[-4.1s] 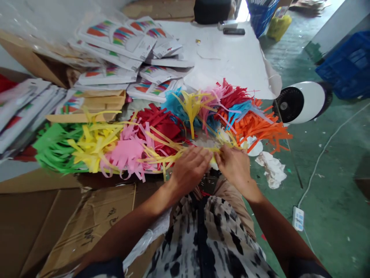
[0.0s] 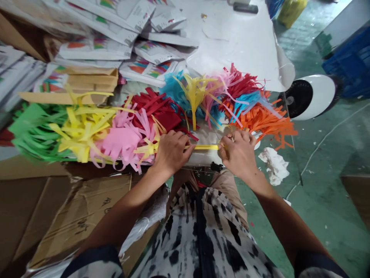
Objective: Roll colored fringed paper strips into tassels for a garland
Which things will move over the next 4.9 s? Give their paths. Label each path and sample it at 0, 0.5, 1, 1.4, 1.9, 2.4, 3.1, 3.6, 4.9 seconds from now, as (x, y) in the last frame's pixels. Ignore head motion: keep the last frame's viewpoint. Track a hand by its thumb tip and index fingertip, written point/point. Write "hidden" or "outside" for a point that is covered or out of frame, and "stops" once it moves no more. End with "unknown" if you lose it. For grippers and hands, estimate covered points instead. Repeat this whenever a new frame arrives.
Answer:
yellow fringed paper strip: (206, 147) (207, 148) (212, 148) (208, 147) (212, 146) (207, 148) (201, 164) (204, 189) (176, 167)
left hand: (194, 145)/(188, 147) (188, 151)/(195, 152) (206, 149)/(204, 150) (202, 146)/(199, 146) (201, 147)/(208, 145) (201, 152)/(206, 151) (211, 163)/(208, 169) (212, 177)/(206, 175) (179, 147)/(183, 152)
right hand: (221, 146)/(221, 145) (226, 153)/(218, 152) (221, 150)/(216, 150) (218, 146)/(218, 149) (219, 145)/(219, 147) (216, 148)/(211, 149) (215, 152)/(210, 155) (208, 161)/(205, 165) (208, 76)/(207, 75)

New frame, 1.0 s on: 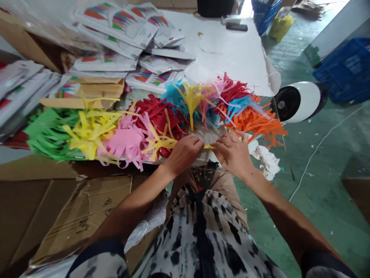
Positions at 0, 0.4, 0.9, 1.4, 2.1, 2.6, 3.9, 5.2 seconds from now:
yellow fringed paper strip: (208, 147) (205, 147) (209, 146) (205, 146) (198, 154) (200, 169) (187, 166) (51, 148)
left hand: (203, 147)/(201, 149) (199, 145)/(196, 145) (198, 146)/(205, 144) (198, 150)/(203, 149) (205, 155)/(204, 164) (206, 165)/(201, 166) (178, 143)/(181, 149) unknown
right hand: (216, 148)/(212, 148) (214, 144)/(214, 147) (214, 144)/(215, 145) (211, 146)/(208, 147) (210, 149)/(205, 151) (202, 153)/(200, 157) (204, 83)/(203, 83) unknown

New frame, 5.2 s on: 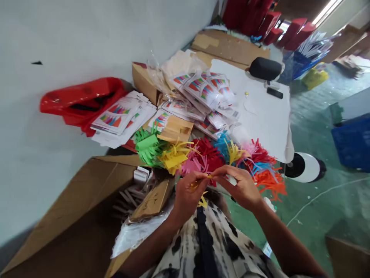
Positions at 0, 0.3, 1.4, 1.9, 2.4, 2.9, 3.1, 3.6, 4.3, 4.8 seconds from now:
yellow fringed paper strip: (202, 190) (197, 198) (210, 201) (201, 201) (222, 171) (232, 148) stops
left hand: (209, 179)/(208, 181) (201, 197)/(204, 198) (210, 207)/(210, 209) (242, 205)/(237, 210) (212, 185)/(212, 182) (162, 173)/(163, 171) (163, 165)/(163, 165) (138, 154)/(141, 152) (137, 153)/(138, 150) (135, 152)/(137, 152)
right hand: (213, 177)/(212, 178) (208, 197)/(206, 196) (214, 209)/(212, 206) (246, 201)/(244, 204) (248, 167)/(244, 162) (252, 185)/(250, 178) (271, 204)/(267, 203) (268, 195)/(273, 209) (142, 144)/(144, 142) (145, 143)/(145, 145)

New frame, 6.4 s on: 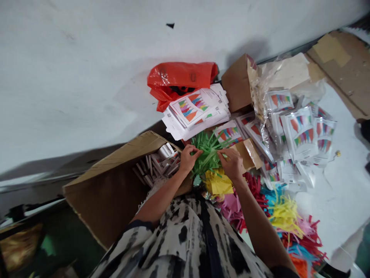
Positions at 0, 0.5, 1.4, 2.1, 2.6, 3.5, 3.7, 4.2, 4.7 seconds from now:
green fringed paper strip: (210, 152) (212, 153) (226, 162) (242, 162) (245, 173) (295, 171) (298, 176) outside outside
left hand: (202, 150)/(199, 153) (204, 150)/(202, 149) (207, 147)/(204, 153) (214, 148)/(205, 151) (210, 145)/(204, 148) (209, 148)/(203, 149) (209, 148)/(204, 148) (215, 150)/(209, 149) outside
right hand: (219, 152)/(217, 153) (222, 154)/(221, 154) (249, 164)/(247, 163) (270, 164)/(268, 164) (275, 173)/(279, 160) (332, 182)/(327, 181) (344, 190)/(339, 189) outside outside

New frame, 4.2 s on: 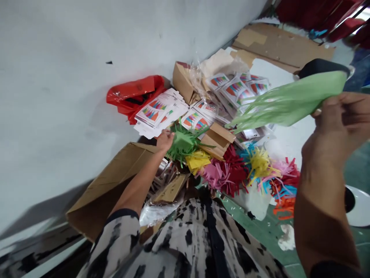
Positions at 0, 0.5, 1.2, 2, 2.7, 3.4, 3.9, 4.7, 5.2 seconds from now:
green fringed paper strip: (298, 100) (277, 176) (310, 244) (261, 238) (258, 207) (257, 206) (254, 204) stops
left hand: (175, 131)/(171, 132) (267, 178)/(267, 167) (312, 245)/(296, 235) (256, 230)/(242, 226) (249, 213)/(260, 211) (248, 208)/(253, 208) (250, 197)/(246, 195) stops
right hand: (324, 101)/(326, 100) (295, 181)/(289, 177) (319, 254)/(318, 231) (273, 236)/(275, 240) (267, 214)/(270, 208) (261, 221)/(257, 213) (262, 208)/(259, 214) (263, 210)/(263, 212) (263, 209)/(263, 211)

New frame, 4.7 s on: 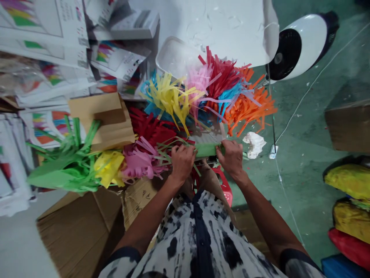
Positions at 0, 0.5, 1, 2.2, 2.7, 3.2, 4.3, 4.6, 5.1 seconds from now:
left hand: (197, 151)/(195, 150) (196, 152)/(194, 153) (195, 150)/(194, 145) (202, 159)/(207, 153) (209, 161)/(212, 152) (203, 160)/(206, 156) (200, 151)/(194, 152) (200, 150)/(195, 150) (204, 164)/(210, 156)
right hand: (218, 147)/(219, 148) (217, 146)/(219, 148) (215, 146)/(218, 148) (219, 159)/(216, 154) (218, 157)/(214, 152) (220, 156)/(218, 158) (219, 155)/(221, 157) (219, 154)/(220, 157) (216, 165)/(210, 156)

